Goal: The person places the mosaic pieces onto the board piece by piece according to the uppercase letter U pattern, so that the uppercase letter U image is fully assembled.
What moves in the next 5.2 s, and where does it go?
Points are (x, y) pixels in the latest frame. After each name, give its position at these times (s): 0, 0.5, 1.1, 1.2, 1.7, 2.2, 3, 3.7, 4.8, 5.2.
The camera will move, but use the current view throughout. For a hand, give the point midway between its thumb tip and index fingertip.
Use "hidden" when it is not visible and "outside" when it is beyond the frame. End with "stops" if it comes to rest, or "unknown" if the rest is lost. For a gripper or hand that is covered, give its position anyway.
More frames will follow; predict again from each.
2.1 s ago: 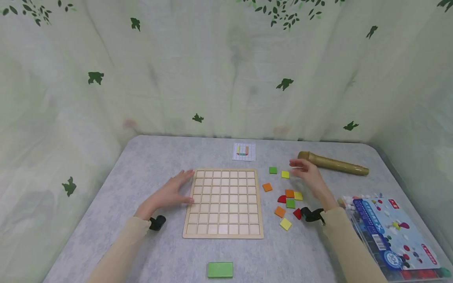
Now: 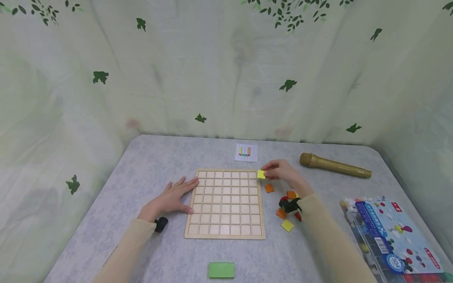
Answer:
yellow square tile: (261, 175) (229, 179) (210, 181) stops
yellow square tile: (300, 197) (300, 197) (300, 197) (300, 197) (300, 197) (300, 197) (300, 197) (300, 197) (290, 190) (263, 187)
right hand: (256, 171) (224, 175) (204, 178) (204, 178) (205, 179) (213, 174) (275, 175) (293, 191) (282, 186) (256, 183)

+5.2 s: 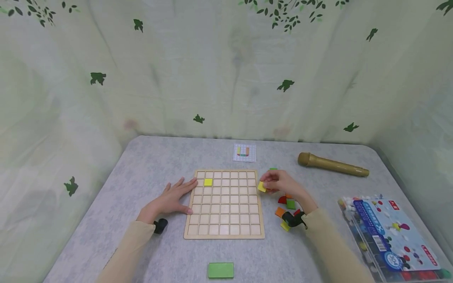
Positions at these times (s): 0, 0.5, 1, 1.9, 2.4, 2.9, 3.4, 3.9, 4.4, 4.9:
yellow square tile: (262, 187) (233, 185) (212, 187) (207, 189) stops
right hand: (255, 183) (226, 181) (207, 183) (202, 186) (207, 184) (234, 182) (259, 189) (272, 202) (278, 220) (279, 223)

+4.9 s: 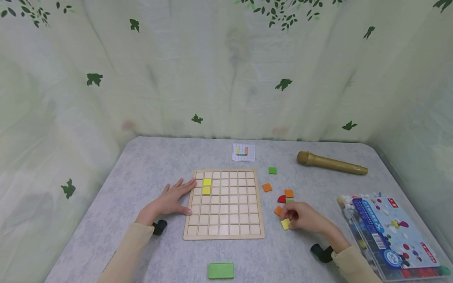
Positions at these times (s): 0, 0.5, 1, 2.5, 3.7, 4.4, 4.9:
yellow square tile: (286, 224) (280, 218) (255, 207) (205, 199) stops
right hand: (279, 222) (271, 215) (247, 204) (201, 196) (258, 181) (273, 193) (274, 198)

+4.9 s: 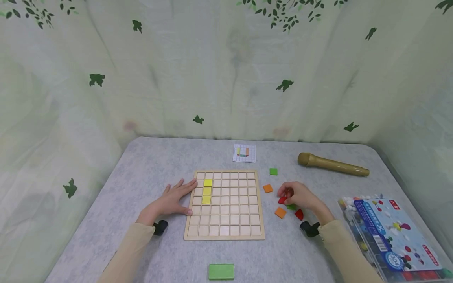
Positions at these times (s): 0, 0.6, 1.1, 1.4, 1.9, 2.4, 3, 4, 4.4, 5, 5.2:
red quarter-circle tile: (282, 200) (278, 198) (265, 192) (252, 196) (232, 196) (217, 200) (206, 208) stops
right hand: (275, 199) (270, 196) (256, 192) (244, 193) (226, 195) (212, 198) (199, 206) (197, 203) (203, 198) (248, 186) (262, 187)

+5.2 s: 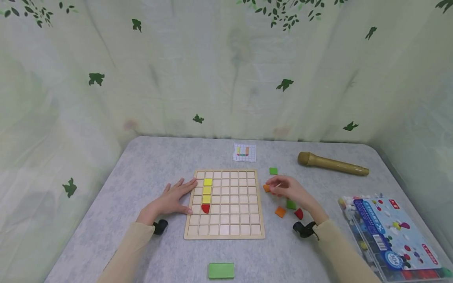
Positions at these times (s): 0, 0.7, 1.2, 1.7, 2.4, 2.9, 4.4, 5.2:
green square tile: (291, 205) (291, 205) (291, 205) (289, 203) (257, 200) (231, 201) (214, 209) hidden
right hand: (262, 187) (285, 197) (285, 204) (282, 199) (249, 196) (224, 197) (206, 207) (201, 208)

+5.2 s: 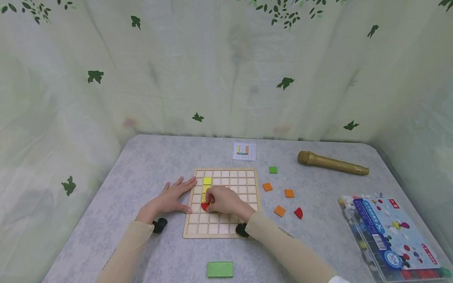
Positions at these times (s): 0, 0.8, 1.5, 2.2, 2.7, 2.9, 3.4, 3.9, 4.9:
green square tile: (273, 170) (273, 170) (273, 170) (273, 170) (271, 171) (267, 172) (251, 183) (230, 200) (224, 208)
right hand: (201, 207) (246, 172) (269, 166) (267, 171) (265, 169) (261, 170) (245, 180) (225, 196) (218, 204)

